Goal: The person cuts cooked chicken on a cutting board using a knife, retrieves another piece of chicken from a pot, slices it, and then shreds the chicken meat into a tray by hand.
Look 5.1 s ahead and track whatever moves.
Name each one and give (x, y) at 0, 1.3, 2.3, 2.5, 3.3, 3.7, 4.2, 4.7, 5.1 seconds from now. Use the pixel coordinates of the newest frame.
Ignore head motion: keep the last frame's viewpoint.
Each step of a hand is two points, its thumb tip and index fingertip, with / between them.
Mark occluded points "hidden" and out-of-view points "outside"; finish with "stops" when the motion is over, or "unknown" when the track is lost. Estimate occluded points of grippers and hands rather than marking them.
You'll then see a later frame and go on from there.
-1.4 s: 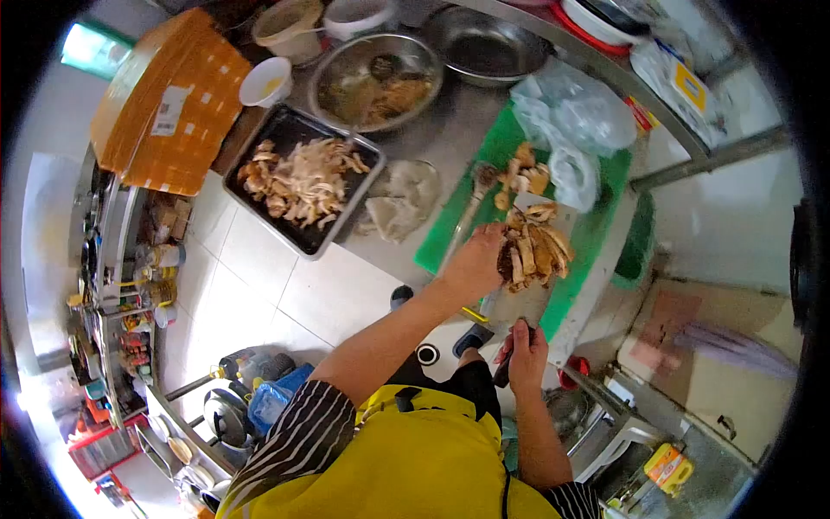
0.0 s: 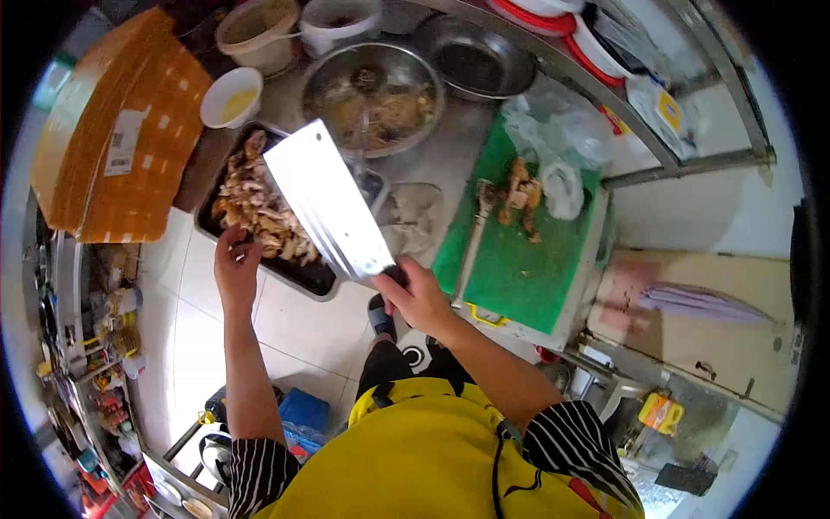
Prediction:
steel cleaver with dark handle: (331, 208) (543, 282) (307, 219) (308, 211) (534, 340) hidden hidden hidden hidden
small clump of chicken scraps: hidden (528, 265) (276, 200) hidden hidden hidden hidden hidden hidden
left hand: (258, 242)/(242, 225) (525, 274)/(526, 255) (268, 206)/(267, 183) (239, 187)/(228, 164) (275, 489)/(269, 483) outside outside outside outside
right hand: (376, 278)/(384, 278) (552, 323)/(548, 331) (342, 263)/(360, 275) (345, 265)/(359, 271) (535, 364)/(536, 335) (492, 430)/(490, 397) (380, 516)/(387, 499) (420, 500)/(420, 498) (422, 483)/(420, 482)

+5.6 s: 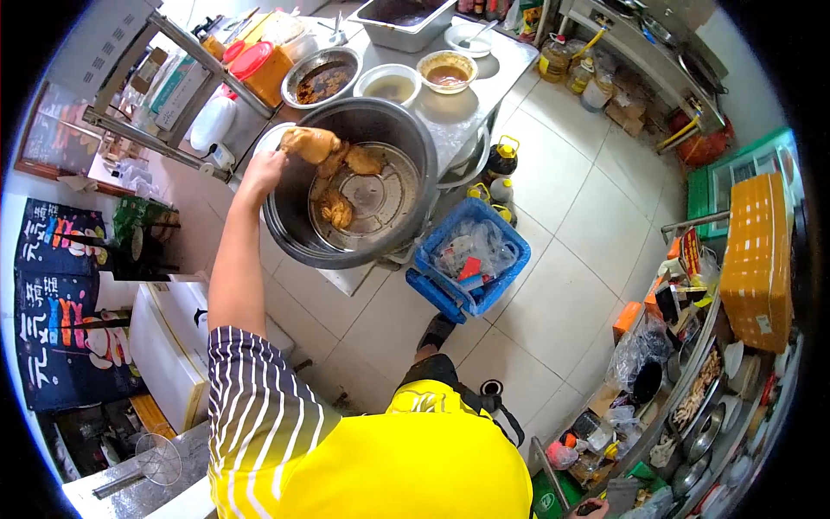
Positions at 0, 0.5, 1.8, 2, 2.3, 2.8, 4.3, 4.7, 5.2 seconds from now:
steel cleaver with dark handle: (620, 496) outside outside outside outside outside outside outside outside
cooked chicken leg: (309, 143) (585, 247) (599, 509) stops
left hand: (283, 154)/(284, 166) (552, 294)/(536, 306) (593, 511)/(593, 507) stops
right hand: (605, 500)/(601, 497) outside outside outside outside outside outside outside outside

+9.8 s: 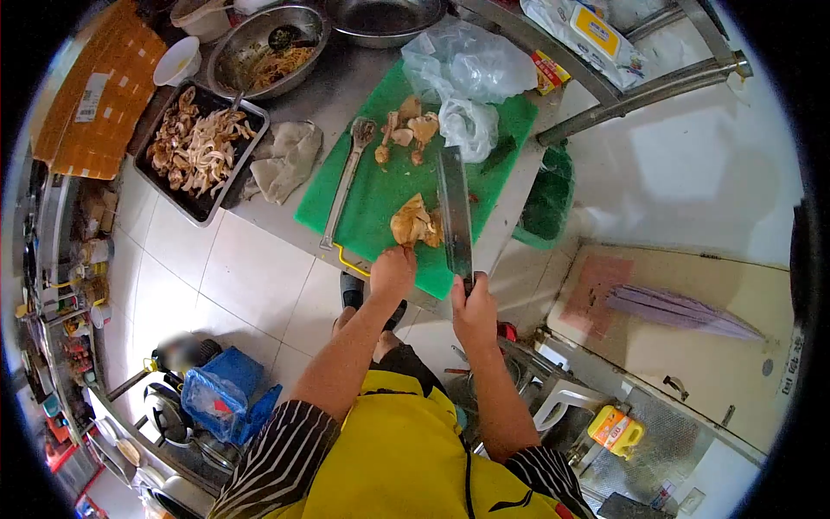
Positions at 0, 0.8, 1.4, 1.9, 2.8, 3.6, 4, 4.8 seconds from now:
steel cleaver with dark handle: (456, 215) (437, 211) (425, 216) (419, 207) (439, 184) (424, 207) (416, 208) (425, 206)
cooked chicken leg: (415, 222) (415, 222) (407, 220) (400, 218) (403, 217) (399, 221) stops
left hand: (406, 258)/(401, 259) (405, 255)/(400, 261) (400, 247)/(392, 255) (400, 246)/(393, 255) (396, 244)/(388, 252) (396, 246)/(388, 254) stops
right hand: (455, 279)/(468, 281) (443, 269)/(460, 272) (437, 274)/(452, 275) (429, 267)/(444, 271) (442, 262)/(457, 263) (433, 274)/(447, 276) (430, 272)/(447, 271) (430, 274)/(444, 277)

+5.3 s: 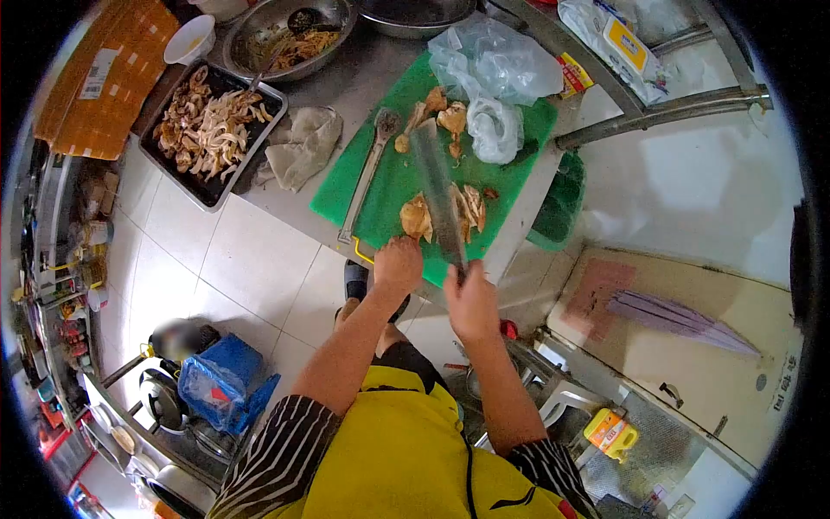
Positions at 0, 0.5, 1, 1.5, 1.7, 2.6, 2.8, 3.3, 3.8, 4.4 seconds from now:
steel cleaver with dark handle: (440, 197) (450, 203) (435, 205) (426, 208) (425, 208) (419, 225) (416, 226) (432, 207) (431, 212) (420, 214)
left hand: (414, 251)/(407, 255) (409, 250)/(402, 252) (405, 250)/(400, 247) (405, 249)/(398, 248) (401, 250)/(395, 248) (442, 149)/(434, 148) (437, 148)/(430, 148) (409, 247)/(397, 240) (391, 237)/(388, 231) (386, 238)/(388, 232)
right hand: (448, 271)/(463, 273) (451, 265)/(464, 270) (446, 273)/(463, 274) (438, 266)/(454, 272) (439, 267)/(455, 272) (434, 270)/(450, 272) (428, 272)/(446, 267) (440, 265)/(452, 270) (449, 281)/(464, 286) (443, 279)/(459, 281)

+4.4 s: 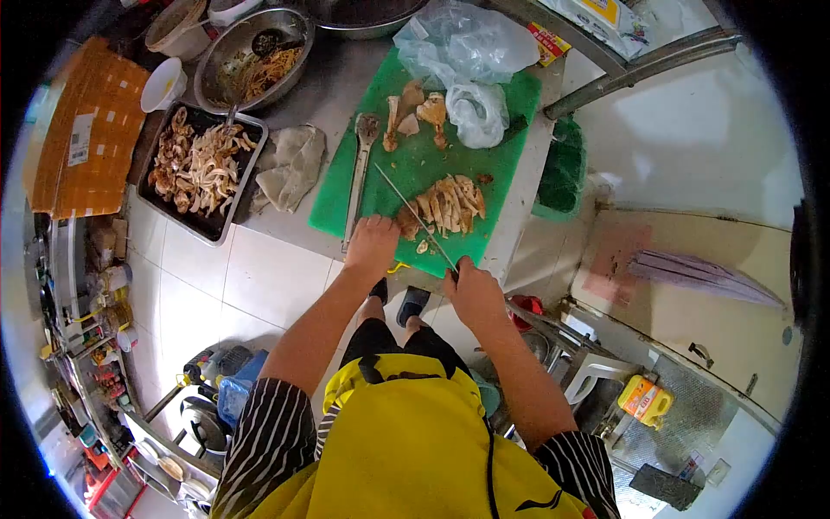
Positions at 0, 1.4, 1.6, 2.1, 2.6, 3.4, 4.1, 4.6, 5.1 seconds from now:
steel cleaver with dark handle: (414, 214) (428, 198) (430, 199) (448, 230) (431, 226) (410, 204) (415, 211) (431, 196) (523, 223)
cooked chicken leg: (406, 222) (417, 207) (417, 207) (417, 207) (422, 220) (413, 216) (406, 217) (417, 218) (417, 218)
chicken leg bone: hidden (351, 215) (371, 194) (381, 172) (374, 182) stops
left hand: (387, 241)/(388, 235) (362, 230)/(361, 239) (378, 210)/(370, 219) (406, 201)/(404, 184) (409, 216)/(396, 218) (411, 219)/(398, 214) (404, 221)/(394, 215) (407, 238)/(395, 223) (408, 246)/(404, 193)
right hand: (447, 275)/(463, 274) (448, 256)/(463, 259) (447, 257)/(462, 260) (455, 294)/(466, 297) (437, 290)/(451, 294) (433, 268)/(450, 271) (430, 270)/(448, 270) (436, 266)/(453, 266) (523, 264)/(518, 277)

